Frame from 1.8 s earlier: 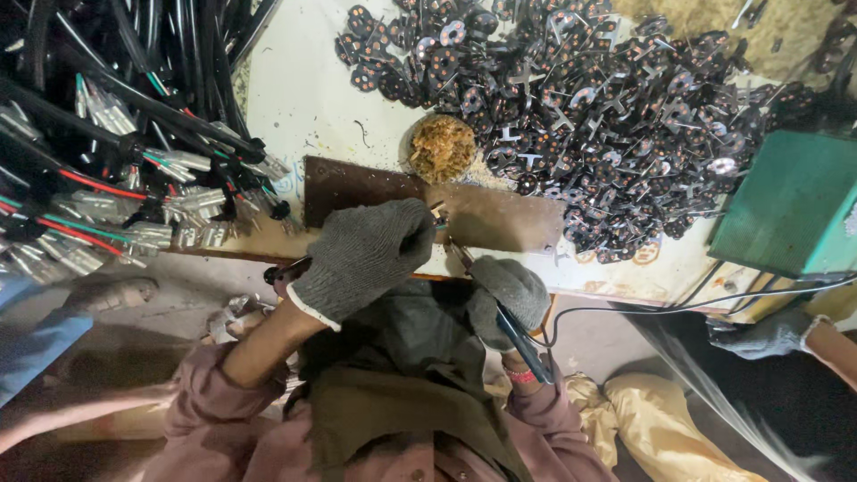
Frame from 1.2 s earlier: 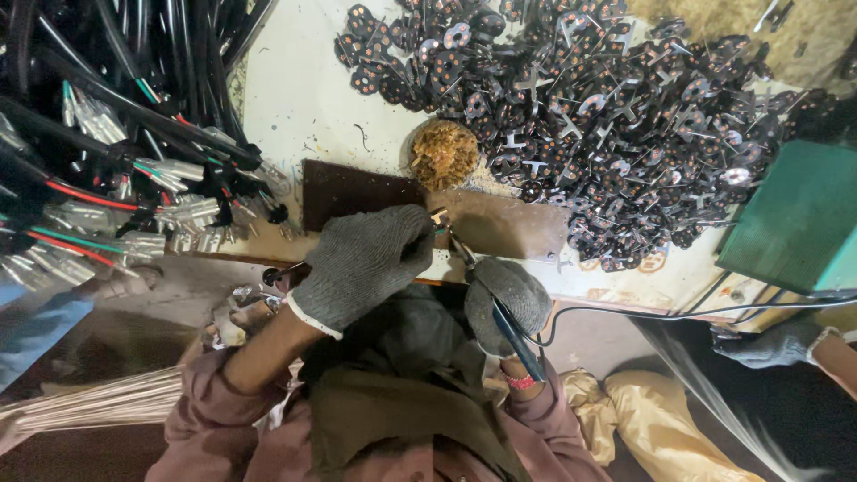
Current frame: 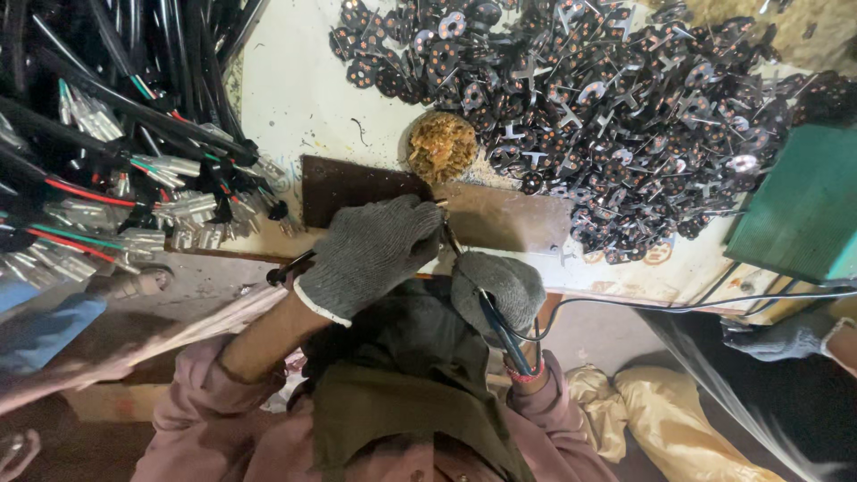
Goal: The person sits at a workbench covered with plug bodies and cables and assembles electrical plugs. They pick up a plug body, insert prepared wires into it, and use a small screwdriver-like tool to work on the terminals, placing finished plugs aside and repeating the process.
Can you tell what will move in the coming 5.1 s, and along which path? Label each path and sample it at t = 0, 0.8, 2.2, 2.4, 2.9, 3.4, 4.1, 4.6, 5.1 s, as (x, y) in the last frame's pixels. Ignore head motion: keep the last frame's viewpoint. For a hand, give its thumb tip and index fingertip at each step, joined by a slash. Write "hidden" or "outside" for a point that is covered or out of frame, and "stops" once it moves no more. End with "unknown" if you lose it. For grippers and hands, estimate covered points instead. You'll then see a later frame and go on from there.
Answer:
blue-handled soldering iron: (487, 307) (487, 302) (505, 283) (493, 287) (505, 285) (515, 284) (508, 289) (485, 285) (484, 280)
black cable with red and green wires: (300, 261) (299, 259) (430, 247) (434, 243) (437, 244) (450, 245) (399, 217) (434, 240) (439, 235)
round black contact plate: (441, 209) (439, 209) (436, 212) (428, 204) (435, 208) (445, 214) (382, 165) (440, 223) (443, 228)
left hand: (433, 237)/(427, 227) (436, 240)/(428, 229) (425, 258)/(425, 232) (420, 247)/(421, 234) (428, 250)/(427, 236) (439, 254)/(442, 248) (400, 223)/(393, 210) (419, 249)/(424, 227) (432, 242)/(427, 228)
right hand: (459, 282)/(472, 271) (463, 272)/(472, 266) (452, 256)/(498, 234) (444, 260)/(487, 239) (446, 261)/(487, 235) (459, 254)/(486, 239) (465, 247)/(483, 237) (448, 244)/(473, 235) (443, 245)/(464, 227)

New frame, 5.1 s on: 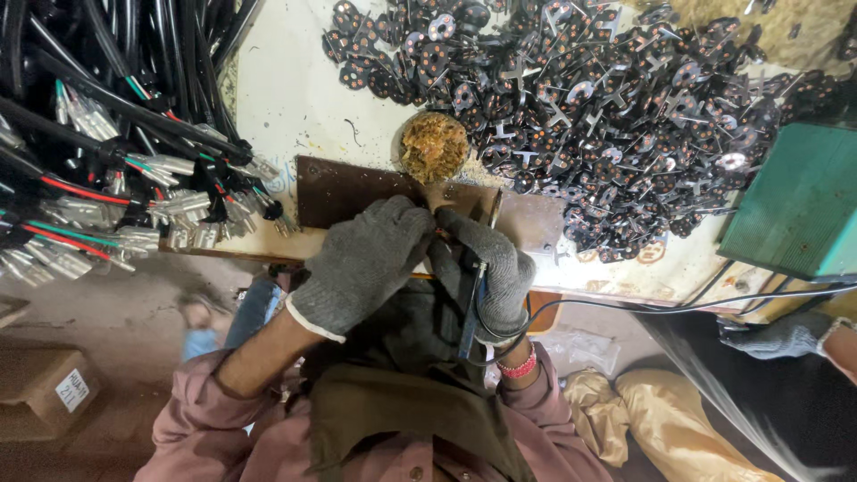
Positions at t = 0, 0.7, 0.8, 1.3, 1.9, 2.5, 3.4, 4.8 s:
blue-handled soldering iron: (478, 278) (495, 309) (489, 307) (479, 310) (486, 307) (497, 297) (489, 301) (554, 275)
black cable with red and green wires: (434, 234) (296, 271) (296, 273) (299, 276) (299, 278) (301, 279) (305, 276) (296, 277)
left hand: (428, 242)/(422, 228) (427, 238)/(415, 229) (428, 237)/(415, 229) (430, 262)/(425, 235) (429, 253)/(427, 232) (431, 249)/(426, 233) (427, 245)/(424, 230) (426, 232)/(420, 226)
right hand: (438, 245)/(458, 226) (465, 272)/(477, 257) (462, 280)/(472, 267) (449, 286)/(456, 274) (453, 283)/(467, 271) (455, 277)/(468, 262) (458, 284)/(469, 263) (543, 270)/(533, 244)

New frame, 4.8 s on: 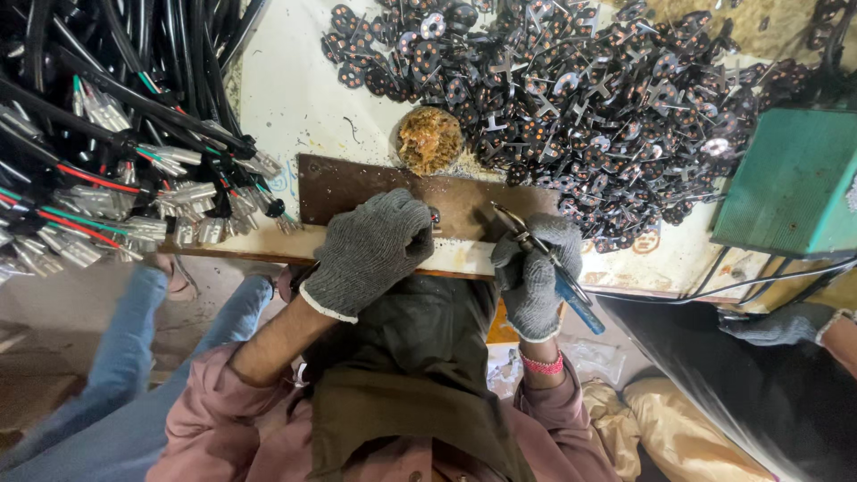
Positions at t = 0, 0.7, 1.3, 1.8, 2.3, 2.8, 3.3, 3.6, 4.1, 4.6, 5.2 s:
blue-handled soldering iron: (550, 265) (518, 277) (522, 288) (557, 301) (525, 235) (445, 266) (480, 279) (517, 268) (518, 257) (515, 262) (470, 291)
black cable with red and green wires: (297, 276) hidden hidden hidden hidden hidden (304, 270) (382, 255) hidden hidden hidden
round black contact plate: (433, 217) (431, 220) (440, 229) (442, 229) (414, 212) (418, 209) (419, 228) (420, 240) hidden hidden hidden
round black contact plate: hidden hidden hidden hidden hidden (477, 210) (455, 211) stops
left hand: (424, 229)/(418, 224) (425, 235)/(418, 223) (424, 249)/(427, 229) (426, 251)/(430, 230) (401, 223)/(400, 213) (407, 223)/(398, 215) (424, 256)/(427, 228) (369, 271)/(372, 233) (361, 178)/(374, 134) outside (396, 283)/(398, 264)
right hand: (539, 259)/(529, 237) (493, 244)/(494, 220) (494, 254)/(482, 233) (524, 256)/(517, 245) (497, 204)/(507, 185) (457, 261)/(443, 230) (465, 242)/(469, 237) (487, 233)/(504, 225) (493, 227)/(515, 218) (495, 227)/(508, 221) (505, 253)/(498, 261)

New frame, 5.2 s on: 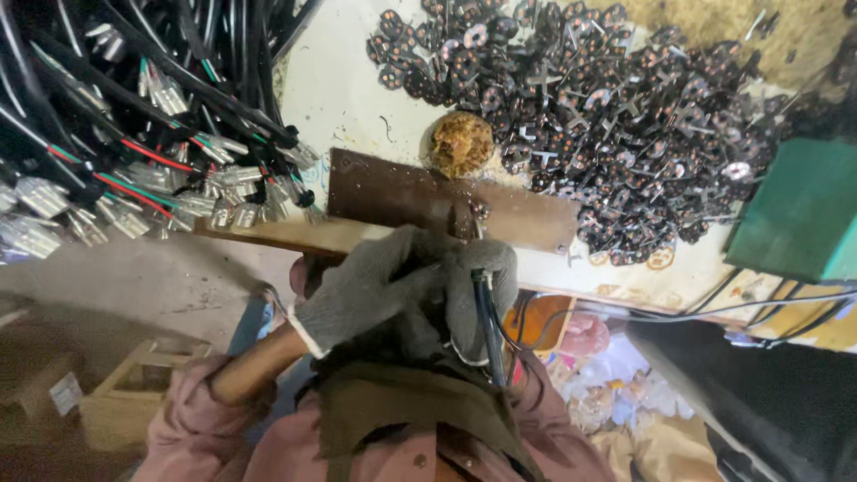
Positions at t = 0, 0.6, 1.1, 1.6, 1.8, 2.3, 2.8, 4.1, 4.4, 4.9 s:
blue-handled soldering iron: (485, 297) (513, 293) (523, 307) (514, 299) (519, 300) (520, 274) (486, 268) (503, 300) (503, 298) (494, 302)
black cable with red and green wires: hidden (454, 262) (457, 275) (442, 274) (449, 278) (304, 241) (309, 261) (313, 253) stops
round black contact plate: (478, 210) (478, 210) (478, 210) (478, 210) (478, 210) (478, 210) (450, 213) stops
left hand: (413, 283)/(416, 265) (432, 274)/(434, 256) (438, 286)/(440, 265) (438, 282)/(439, 271) (443, 285)/(443, 277) (436, 188)/(425, 181) (431, 230)/(424, 226) (442, 239)/(438, 232) (445, 232)/(439, 227) (443, 241)/(440, 229)
right hand: (521, 262)/(514, 269) (457, 269)/(486, 249) (462, 278)/(481, 259) (467, 270)/(502, 247) (473, 275)/(515, 256) (474, 242)/(504, 234) (452, 243)/(484, 229) (474, 276)/(488, 261) (475, 278)/(487, 262) (467, 280)/(479, 261)

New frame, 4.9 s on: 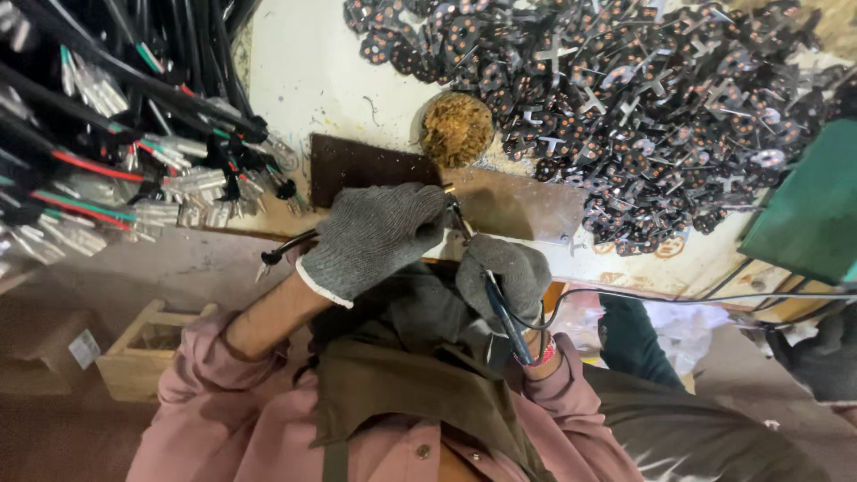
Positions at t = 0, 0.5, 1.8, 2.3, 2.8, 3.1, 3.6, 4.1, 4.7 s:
blue-handled soldering iron: (493, 289) (495, 283) (514, 270) (514, 263) (520, 272) (530, 266) (486, 267) (485, 268) (513, 273)
black cable with red and green wires: (300, 240) (299, 239) (448, 237) (445, 234) (441, 220) (412, 132) (444, 237) (452, 245) (297, 245)
round black contact plate: (449, 195) (448, 192) (446, 193) (449, 199) (434, 189) (399, 99) hidden hidden (446, 212)
left hand: (439, 226)/(436, 212) (439, 220)/(436, 208) (436, 248)/(441, 230) (440, 243)/(434, 226) (427, 221)/(426, 209) (409, 145)/(399, 137) (426, 237)/(432, 221) (437, 248)/(441, 228) (430, 227)/(429, 207)
right hand: (464, 265)/(478, 246) (476, 251)/(479, 233) (459, 251)/(495, 228) (477, 233)/(508, 206) (481, 232)/(521, 225) (487, 232)/(532, 223) (452, 236)/(474, 217) (448, 241)/(473, 213) (477, 250)/(482, 240)

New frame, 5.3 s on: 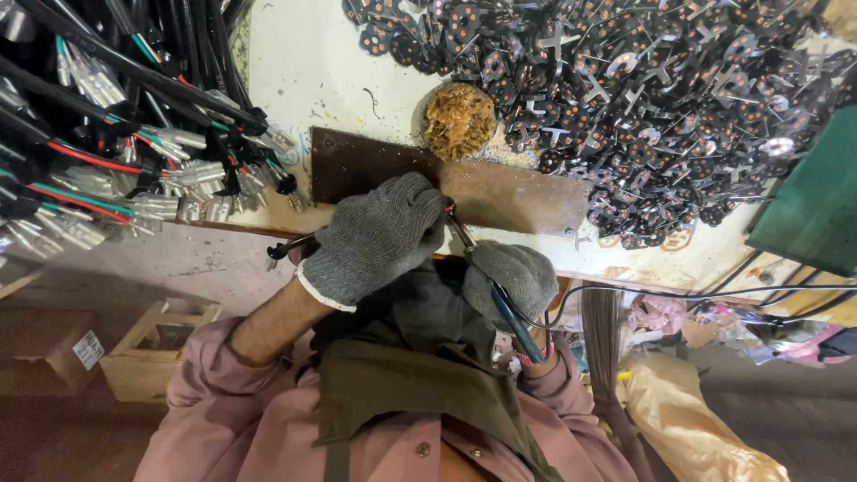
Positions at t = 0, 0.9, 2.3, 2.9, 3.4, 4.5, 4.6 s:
blue-handled soldering iron: (497, 291) (490, 290) (496, 286) (572, 273) (589, 252) (498, 244) (468, 251)
black cable with red and green wires: (299, 242) (300, 244) (301, 245) (301, 246) (284, 246) stops
round black contact plate: (449, 206) (447, 202) (449, 204) (450, 204) (429, 201) stops
left hand: (438, 227)/(434, 205) (438, 222)/(442, 202) (438, 234)/(441, 210) (436, 228)/(441, 207) (419, 205)/(421, 197) (421, 207)/(416, 200) (420, 205)/(414, 201)
right hand: (466, 273)/(480, 254) (459, 266)/(473, 253) (458, 272)/(476, 256) (532, 262)/(546, 258) (550, 194)/(564, 197) (486, 217)/(484, 195) (482, 225)/(476, 205)

